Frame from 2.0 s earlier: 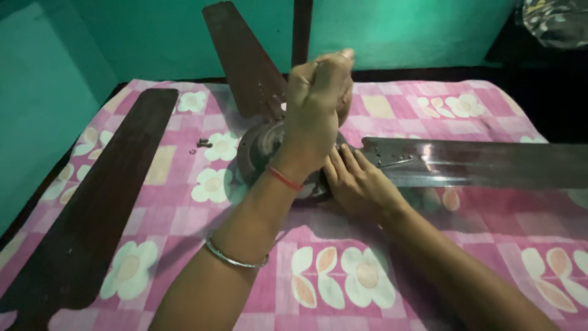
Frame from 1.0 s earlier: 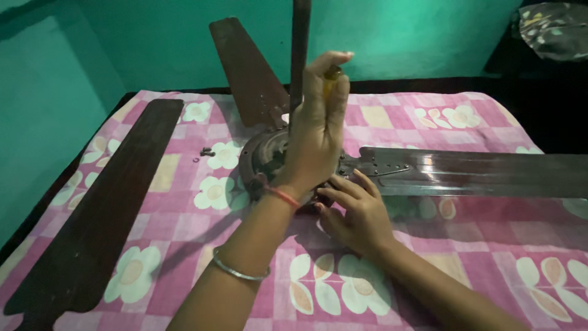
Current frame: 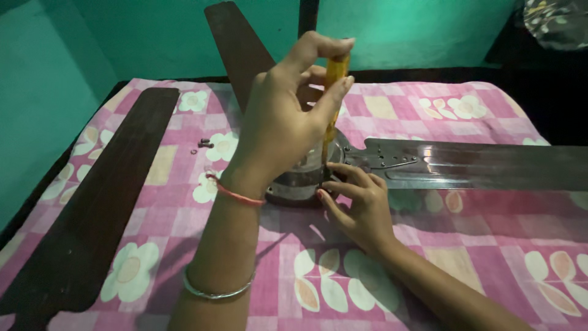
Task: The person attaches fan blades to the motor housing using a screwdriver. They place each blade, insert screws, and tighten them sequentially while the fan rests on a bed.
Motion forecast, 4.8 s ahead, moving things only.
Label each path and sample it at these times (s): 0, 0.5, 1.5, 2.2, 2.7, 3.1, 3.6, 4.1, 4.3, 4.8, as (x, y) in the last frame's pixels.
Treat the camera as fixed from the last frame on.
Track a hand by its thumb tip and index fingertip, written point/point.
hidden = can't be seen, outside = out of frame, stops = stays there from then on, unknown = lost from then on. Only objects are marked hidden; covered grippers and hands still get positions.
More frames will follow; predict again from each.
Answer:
yellow-handled screwdriver: (331, 118) (335, 100) (336, 111) (331, 109) (332, 110) (332, 111) (334, 113) (333, 117) (332, 114) (333, 105)
left hand: (350, 80)/(346, 44) (354, 95)/(349, 37) (357, 103)/(350, 41) (350, 95)/(339, 21) (350, 101)/(341, 34) (355, 98)/(346, 37) (361, 98)/(351, 36) (351, 95)/(347, 39) (354, 92)/(346, 34) (349, 100)/(345, 36)

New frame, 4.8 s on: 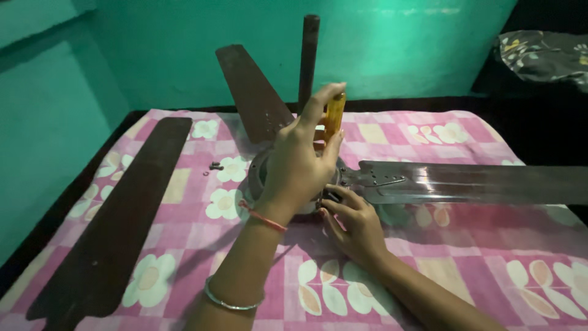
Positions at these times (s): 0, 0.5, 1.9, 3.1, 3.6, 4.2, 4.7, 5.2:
yellow-handled screwdriver: (331, 136) (343, 129) (325, 143) (337, 130) (329, 132) (331, 137) stops
left hand: (344, 132)/(338, 85) (359, 126)/(356, 84) (344, 117)/(330, 81) (353, 123)/(345, 80) (345, 120)/(335, 83) (351, 129)/(341, 81) (353, 132)/(346, 83) (350, 126)/(342, 82)

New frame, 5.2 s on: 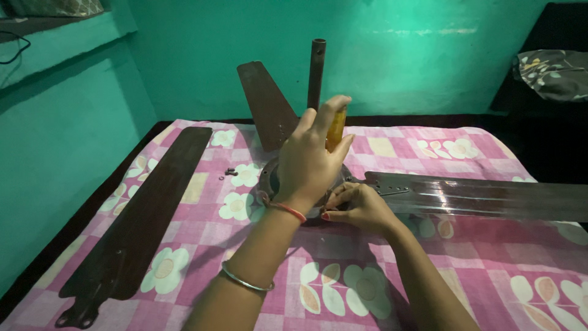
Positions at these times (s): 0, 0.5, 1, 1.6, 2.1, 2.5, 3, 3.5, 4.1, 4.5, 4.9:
yellow-handled screwdriver: (333, 145) (339, 148) (330, 148) (346, 147) (340, 138) (334, 151) stops
left hand: (351, 136)/(344, 97) (353, 141)/(343, 99) (341, 134)/(339, 92) (363, 139)/(359, 98) (348, 137)/(347, 93) (344, 141)/(339, 98) (353, 138)/(346, 96) (354, 133)/(346, 98) (351, 135)/(349, 91) (349, 137)/(344, 94) (355, 139)/(343, 98)

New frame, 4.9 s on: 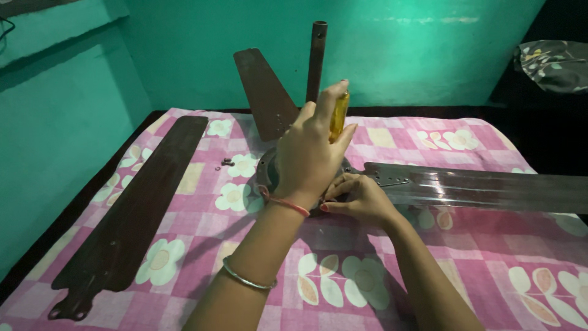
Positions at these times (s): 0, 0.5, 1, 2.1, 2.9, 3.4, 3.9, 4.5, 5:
yellow-handled screwdriver: (334, 136) (331, 137) (332, 139) (330, 140) (332, 141) (330, 139) (328, 138) (295, 144) (263, 181)
left hand: (354, 127)/(343, 83) (353, 126)/(340, 85) (358, 126)/(340, 88) (348, 122)/(337, 73) (347, 126)/(339, 79) (348, 127)/(338, 82) (342, 127)/(332, 85) (308, 124)/(276, 88) (245, 154)/(220, 148)

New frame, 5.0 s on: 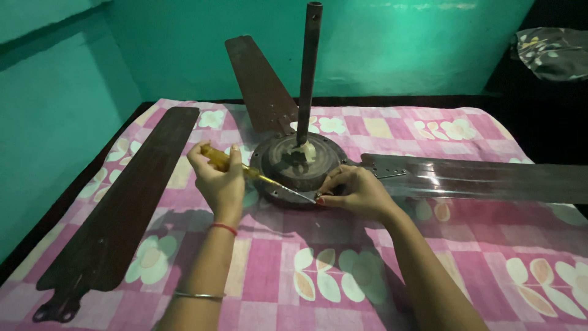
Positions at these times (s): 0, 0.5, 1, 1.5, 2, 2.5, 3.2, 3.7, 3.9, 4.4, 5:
yellow-handled screwdriver: (257, 176) (276, 190) (315, 234) (316, 240) stops
small dark screw: (319, 195) (320, 195) (322, 194) (322, 182) (313, 181) (312, 182) (312, 181) hidden hidden hidden hidden
left hand: (238, 148)/(211, 141) (272, 170)/(249, 155) (285, 230)/(284, 216) (311, 188)/(310, 185) (311, 186)/(308, 181) (309, 186)/(311, 183) (309, 186)/(311, 184) stops
right hand: (321, 204)/(320, 194) (324, 203)/(322, 194) (325, 203)/(323, 192) (327, 190)/(326, 181) (316, 190)/(317, 178) (315, 188)/(316, 178) (316, 191)/(313, 178) (314, 196)/(312, 177) (313, 192)/(312, 179) stops

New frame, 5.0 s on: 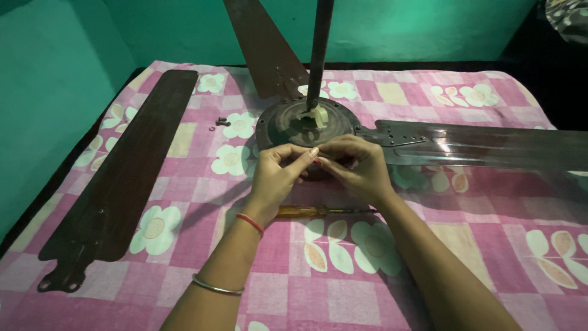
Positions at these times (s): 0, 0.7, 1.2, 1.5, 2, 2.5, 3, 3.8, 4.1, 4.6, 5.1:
left hand: (314, 152)/(317, 156) (314, 154)/(317, 153) (313, 152)/(316, 152) (313, 152)/(316, 152) (313, 152)/(316, 151) (313, 150)/(317, 150) (314, 151)/(315, 147) (310, 150)/(306, 157) stops

